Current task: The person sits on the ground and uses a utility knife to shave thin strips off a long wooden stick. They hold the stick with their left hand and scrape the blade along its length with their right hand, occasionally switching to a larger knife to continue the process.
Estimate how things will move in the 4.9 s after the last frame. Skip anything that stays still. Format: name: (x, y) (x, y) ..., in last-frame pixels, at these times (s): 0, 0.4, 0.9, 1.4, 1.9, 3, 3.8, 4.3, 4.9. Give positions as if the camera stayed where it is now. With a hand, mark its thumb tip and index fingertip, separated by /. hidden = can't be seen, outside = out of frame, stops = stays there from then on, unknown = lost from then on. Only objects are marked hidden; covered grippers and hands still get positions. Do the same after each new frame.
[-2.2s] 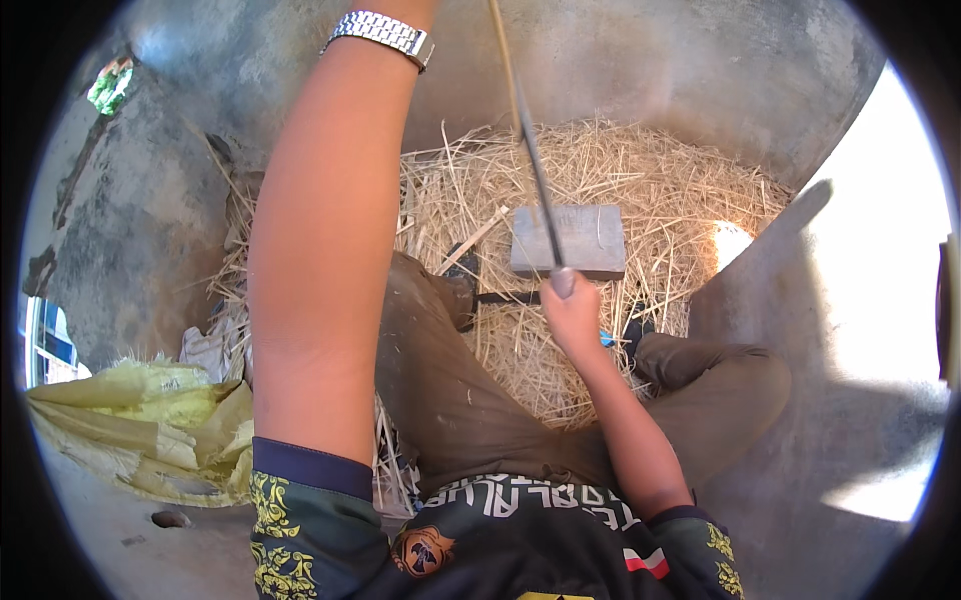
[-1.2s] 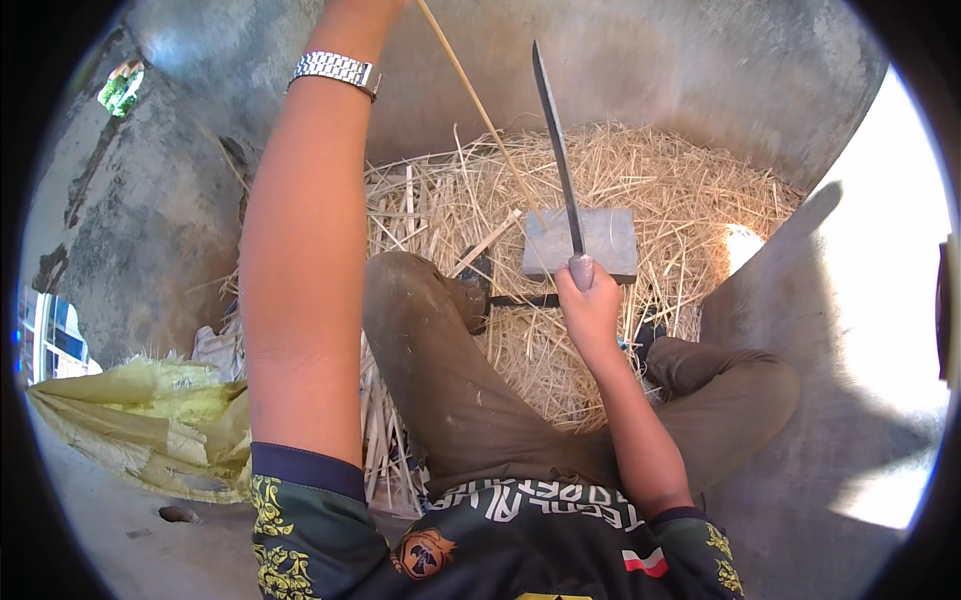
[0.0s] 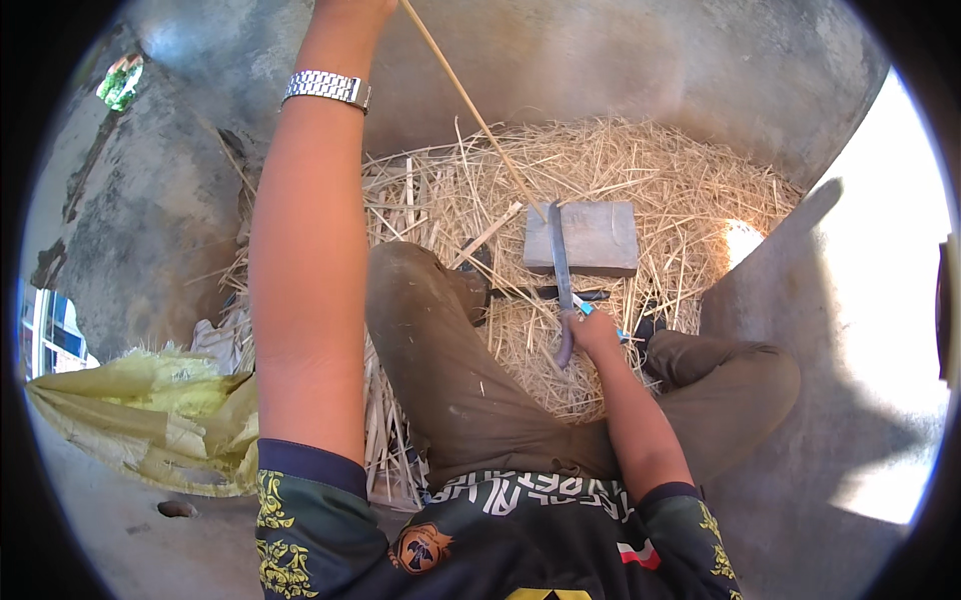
long thin wooden stick: (453, 78) (469, 86) (409, 103) (330, 182) (493, 219) (544, 187) (575, 192) (564, 191) (605, 200)
large knife with wooden handle: (563, 279) (575, 269) (613, 252) stops
blue utility knife: (601, 321) (601, 321) (614, 312) (607, 281) (592, 197) (605, 173) (635, 159) (662, 183) (729, 165)
left hand: outside outside outside (129, 366)/(168, 371) (270, 360)/(287, 370) (485, 333)/(497, 359) (528, 332)/(524, 358) (501, 350)/(493, 361) (515, 372)/(514, 386)
right hand: (577, 324)/(592, 325) (575, 322)/(585, 323) (596, 325)/(605, 317) (594, 274)/(606, 276) (590, 137)/(559, 154) (567, 172)/(574, 173) (586, 171)/(591, 173) (591, 182)/(594, 182) (654, 152)/(656, 176)

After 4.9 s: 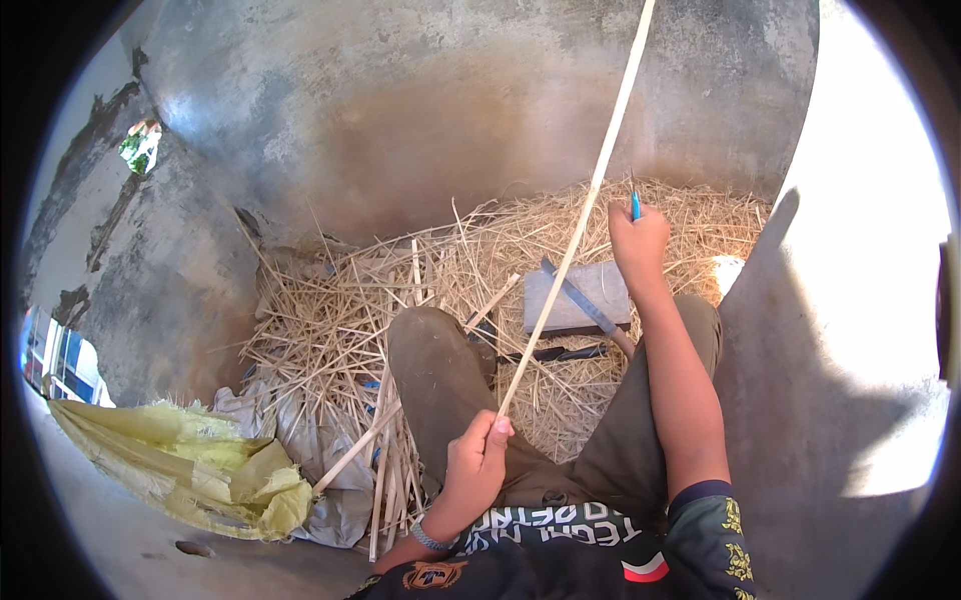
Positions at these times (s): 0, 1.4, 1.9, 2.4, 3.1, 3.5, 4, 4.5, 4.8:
long thin wooden stick: (568, 261) (524, 283) (530, 301) (522, 288) (523, 293) (562, 295) (554, 287) (559, 308) (556, 318)
blue utility knife: (635, 213) (570, 247) (575, 241) (610, 213) (580, 250) (653, 191) (636, 198) (642, 182) (616, 209)
left hand: (506, 422)/(508, 435) (471, 439)/(473, 419) (472, 447)/(473, 429) (470, 445)/(473, 431) (470, 448)/(473, 441) (480, 449)/(484, 452) (487, 428)/(506, 432) (568, 271)/(574, 290) (567, 275)/(570, 294)
right hand: (609, 208)/(615, 230) (556, 226)/(570, 242) (543, 237)/(572, 245) (586, 205)/(593, 218) (568, 247)/(572, 250) (634, 189)/(638, 194) (609, 163)/(618, 175) (633, 183)/(633, 177) (601, 207)/(608, 209)

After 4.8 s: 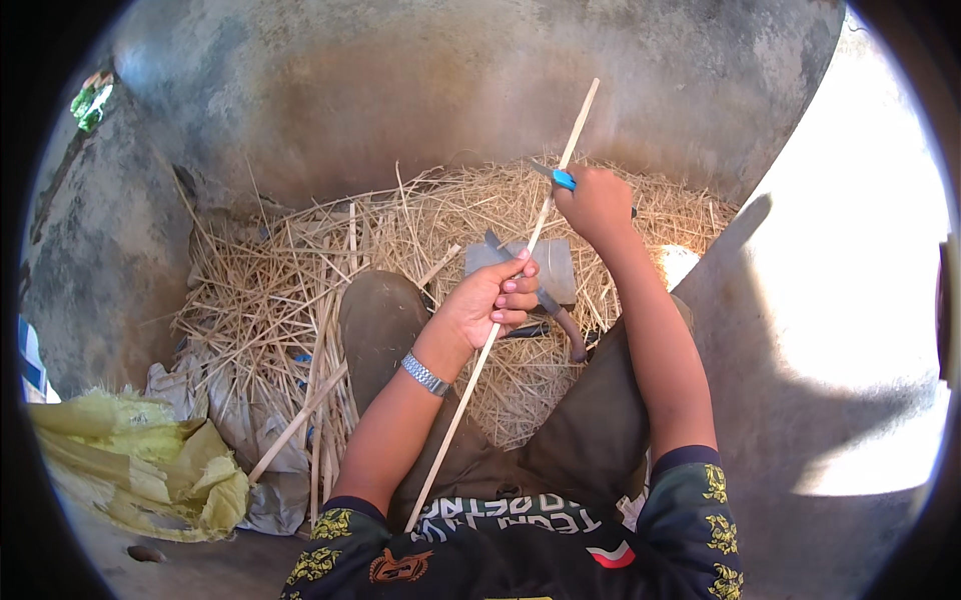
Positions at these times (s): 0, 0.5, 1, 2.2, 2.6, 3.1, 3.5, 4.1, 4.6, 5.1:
long thin wooden stick: (508, 297) (484, 288) (478, 284) (525, 301) (532, 312) (500, 296) (509, 296) (536, 306) (514, 304) (510, 297)
blue utility knife: (578, 187) (554, 212) (543, 194) (635, 164) (645, 194) (564, 227) (587, 201) (604, 216) (565, 255) (560, 268)
left hand: (523, 253)/(525, 273) (497, 242)/(499, 262) (493, 252)/(489, 282) (512, 356)/(497, 375) (496, 360)/(493, 391) (478, 346)/(480, 375) (485, 353)/(486, 382) (494, 370)/(488, 400) (485, 356)/(480, 388) (481, 364)/(480, 397)
right hand: (563, 183)/(570, 186) (547, 209)/(549, 213) (543, 182)/(545, 187) (632, 165)/(632, 169) (638, 196)/(644, 201) (559, 223)/(562, 228) (585, 194)/(586, 198) (596, 212)/(601, 213) (558, 248)/(560, 252) (557, 260)/(560, 260)

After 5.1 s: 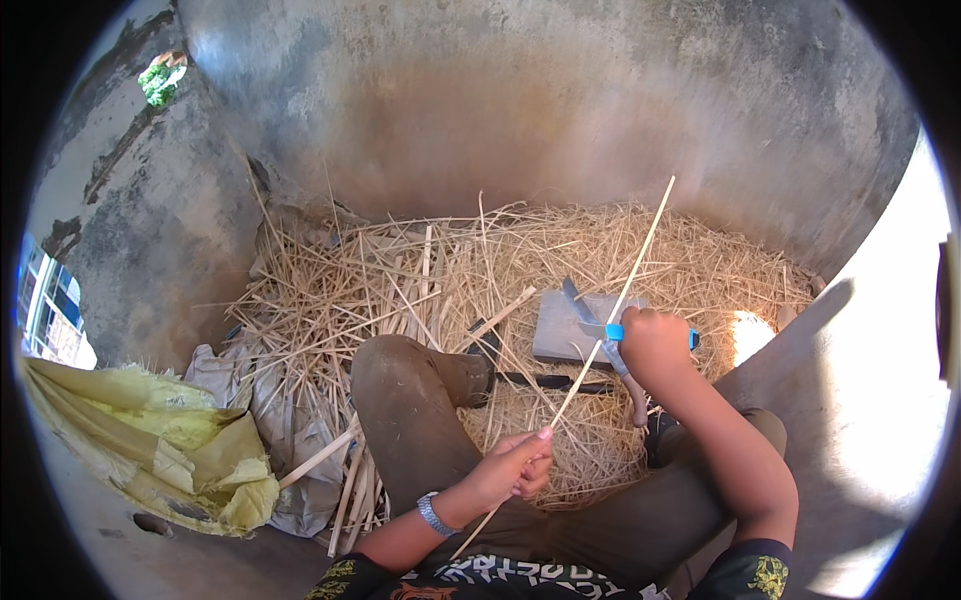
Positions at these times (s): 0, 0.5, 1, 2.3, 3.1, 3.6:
long thin wooden stick: (587, 364) (625, 378) (590, 365) (588, 379) (624, 376) (599, 365)
blue utility knife: (640, 336) (729, 262) (651, 317) (659, 318) (719, 267) (647, 337)
left hand: (545, 429)/(537, 461) (563, 451)/(559, 480) (540, 430)/(535, 462) (543, 429)/(532, 459) (558, 451)/(543, 483) (545, 436)/(533, 470)
right hand: (638, 327)/(641, 328) (716, 264)/(715, 268) (649, 311)/(651, 313) (653, 317)/(654, 319) (708, 266)/(710, 271) (638, 336)/(640, 338)

